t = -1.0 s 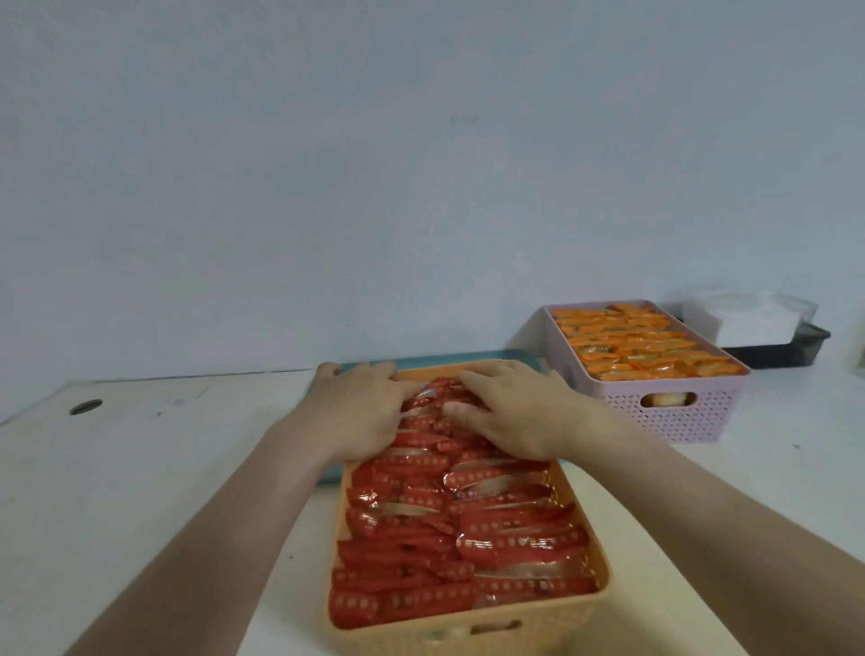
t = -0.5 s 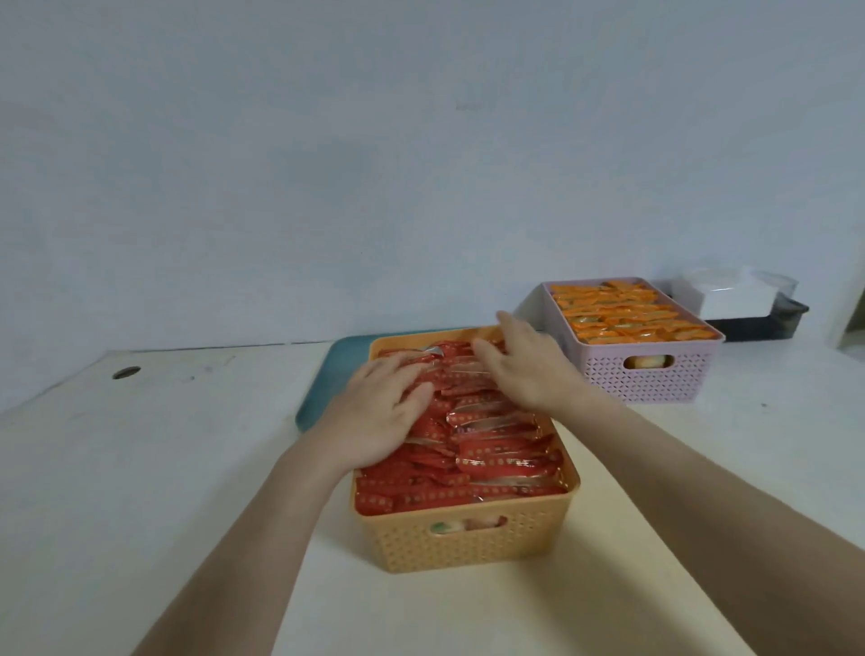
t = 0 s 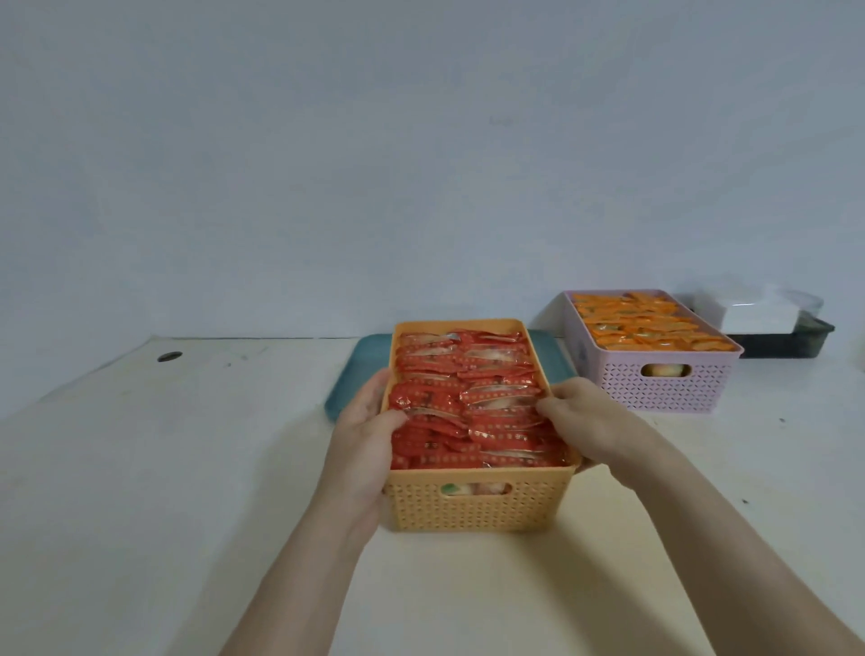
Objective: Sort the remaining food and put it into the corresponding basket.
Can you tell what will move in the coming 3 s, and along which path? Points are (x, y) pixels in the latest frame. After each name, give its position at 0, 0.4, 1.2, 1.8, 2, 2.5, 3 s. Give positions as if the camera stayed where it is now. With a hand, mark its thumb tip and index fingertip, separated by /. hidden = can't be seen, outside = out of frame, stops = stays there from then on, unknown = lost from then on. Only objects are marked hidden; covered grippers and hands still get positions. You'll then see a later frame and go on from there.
orange basket of red snack packets: (473, 426) (397, 360) (381, 353) stops
pink basket of orange snack packets: (649, 349) (649, 349) (649, 349) (643, 346) (645, 329) (527, 329) (516, 350)
left hand: (410, 416)/(426, 379) (337, 344)/(345, 321) (482, 327)/(498, 332) (600, 339)/(611, 361) (607, 321)/(606, 354) (486, 310)/(494, 341) (467, 337)/(476, 332)
right hand: (539, 398)/(523, 422) (451, 326)/(440, 333) (572, 320)/(562, 302) (723, 346)/(701, 350) (736, 331)/(705, 338) (605, 323)/(578, 335) (584, 342)/(562, 359)

